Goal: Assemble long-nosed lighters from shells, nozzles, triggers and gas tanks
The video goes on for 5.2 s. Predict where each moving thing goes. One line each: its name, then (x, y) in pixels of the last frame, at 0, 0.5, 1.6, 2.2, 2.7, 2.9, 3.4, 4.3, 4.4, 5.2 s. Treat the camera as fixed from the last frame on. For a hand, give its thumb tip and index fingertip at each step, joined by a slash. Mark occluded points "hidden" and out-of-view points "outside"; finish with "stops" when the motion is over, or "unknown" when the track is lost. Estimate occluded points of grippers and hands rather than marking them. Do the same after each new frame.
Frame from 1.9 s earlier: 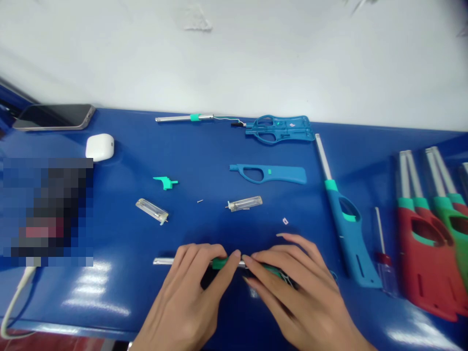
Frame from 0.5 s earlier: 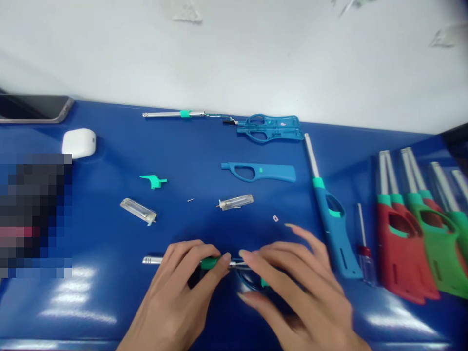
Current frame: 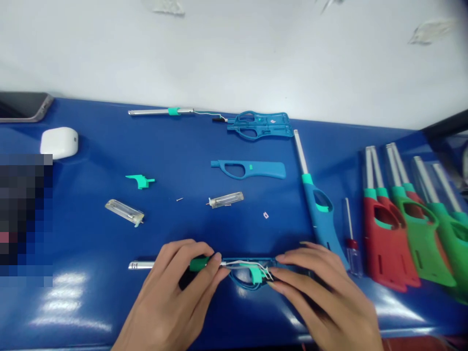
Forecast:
left hand: (214, 269)/(222, 260) (206, 270)/(240, 261) (212, 267)/(240, 266) (218, 274)/(237, 265) (225, 265)/(237, 265) (230, 268)/(239, 266) (221, 270)/(243, 259) (232, 274)/(241, 258) (230, 276)/(239, 255) (135, 232)/(154, 218)
right hand: (281, 280)/(275, 275) (283, 277)/(272, 276) (284, 276)/(272, 273) (283, 273)/(270, 270) (282, 275)/(271, 270) (280, 274)/(271, 268) (281, 277)/(268, 269) (281, 266)/(272, 265) (282, 265)/(271, 255) (232, 192)/(231, 200)

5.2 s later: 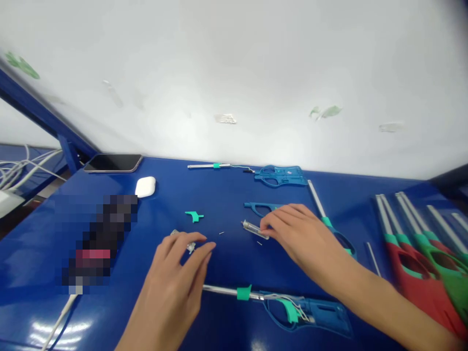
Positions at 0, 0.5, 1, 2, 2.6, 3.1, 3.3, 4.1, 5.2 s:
clear gas tank: (255, 230) (259, 226) (253, 222) (258, 232) (278, 231) (279, 235) (281, 234) (279, 231) (275, 241)
small white plastic clip: (292, 251) (291, 251) (279, 233) (251, 197) (262, 210) (265, 225) (266, 226) (266, 228) (267, 239)
left hand: (202, 253)/(215, 243) (262, 234)/(257, 232) (285, 247)/(290, 249) (251, 199)/(253, 199) (259, 204)/(257, 213) (269, 219)/(267, 229) (270, 220)/(267, 230) (272, 218)/(264, 231) (281, 235)/(268, 249)
right hand: (266, 228)/(266, 235) (297, 249)/(298, 243) (327, 232)/(312, 234) (274, 246)/(255, 241) (280, 236)/(273, 231) (280, 238)/(270, 232) (281, 235)/(272, 228) (284, 233)/(275, 225) (299, 243)/(270, 230)

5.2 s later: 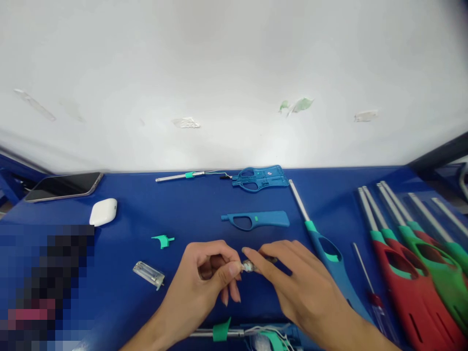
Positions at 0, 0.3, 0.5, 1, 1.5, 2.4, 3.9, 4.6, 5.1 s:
open blue lighter body with metal nozzle and green trigger: (250, 335) (250, 335) (250, 335) (271, 338) (276, 339) (278, 341) (276, 340) (275, 338) (267, 336)
clear gas tank: (254, 265) (253, 265) (275, 259) (343, 345) (317, 337) (312, 340) (308, 341) (309, 345) (317, 342)
small white plastic clip: (243, 266) (243, 266) (261, 257) hidden hidden hidden hidden hidden hidden
left hand: (254, 266)/(243, 280) (252, 261)/(243, 276) (247, 255)/(249, 271) (283, 327)/(292, 335) (278, 324)/(295, 334) (283, 331)/(302, 344) (274, 330)/(294, 340) (269, 336)/(294, 343) (270, 348)/(290, 323)
right hand: (281, 263)/(247, 253) (276, 260)/(247, 252) (285, 262)/(270, 256) outside/(330, 334) (331, 341)/(305, 329) (332, 347)/(302, 333) (324, 347)/(299, 330) (320, 349)/(298, 334) (329, 350)/(305, 323)

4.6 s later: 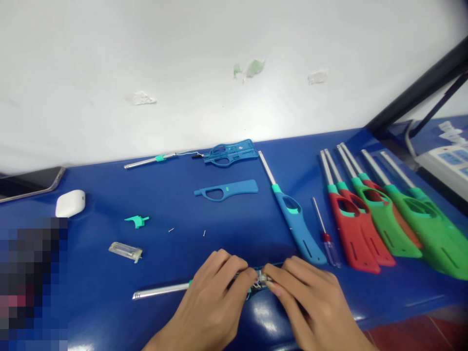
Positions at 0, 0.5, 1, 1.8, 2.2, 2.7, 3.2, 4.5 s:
open blue lighter body with metal nozzle and green trigger: (245, 283) (236, 281) stops
clear gas tank: (268, 279) (271, 274) (270, 272) (271, 269) (272, 269) (271, 270) (271, 273) (273, 274)
left hand: (235, 279)/(256, 280) (234, 286)/(249, 265) (223, 295)/(234, 275) (207, 286)/(232, 279) (208, 285)/(232, 275) (225, 289)/(236, 276) (225, 288)/(236, 282) (224, 291)/(241, 283)
right hand: (276, 280)/(259, 273) (280, 278)/(263, 263) (279, 272)/(267, 268) (278, 269)/(270, 263) (276, 271)/(266, 263) (276, 270)/(265, 264) (282, 274)/(267, 269) (285, 276)/(264, 268)

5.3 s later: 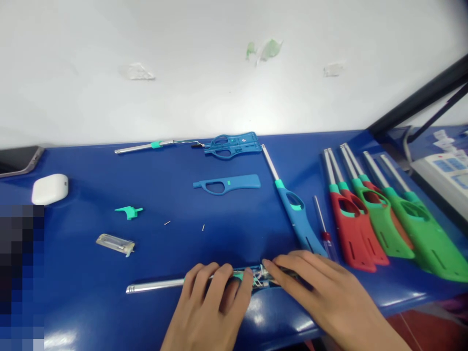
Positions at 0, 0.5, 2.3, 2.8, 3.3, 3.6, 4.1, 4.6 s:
open blue lighter body with metal nozzle and green trigger: (232, 279) (234, 280) hidden (221, 287) (221, 284) (218, 282) stops
blue lighter shell cover: (229, 183) (229, 183) (229, 183) (239, 206) (256, 243) (260, 277) (258, 282) (255, 282)
left hand: (229, 294)/(249, 273) (254, 306)/(257, 278) unknown
right hand: (297, 281)/(266, 265) (300, 282)/(265, 264) (247, 196)/(235, 170) (272, 209)/(237, 196) (302, 258)/(260, 239) (317, 302)/(271, 281) (310, 309)/(266, 282) (300, 306)/(262, 273)

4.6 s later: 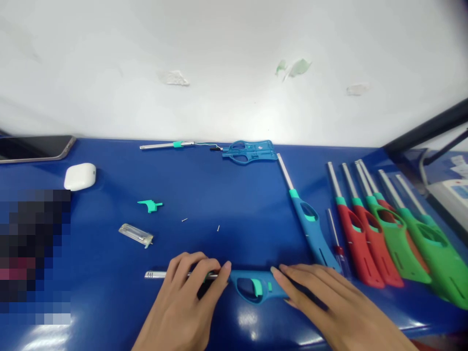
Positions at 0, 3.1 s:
open blue lighter body with metal nozzle and green trigger: (234, 280) (221, 282)
blue lighter shell cover: (271, 286) (254, 282)
left hand: (200, 280)/(232, 268) (190, 302)/(212, 279)
right hand: (316, 315)/(275, 279) (279, 291)/(255, 270)

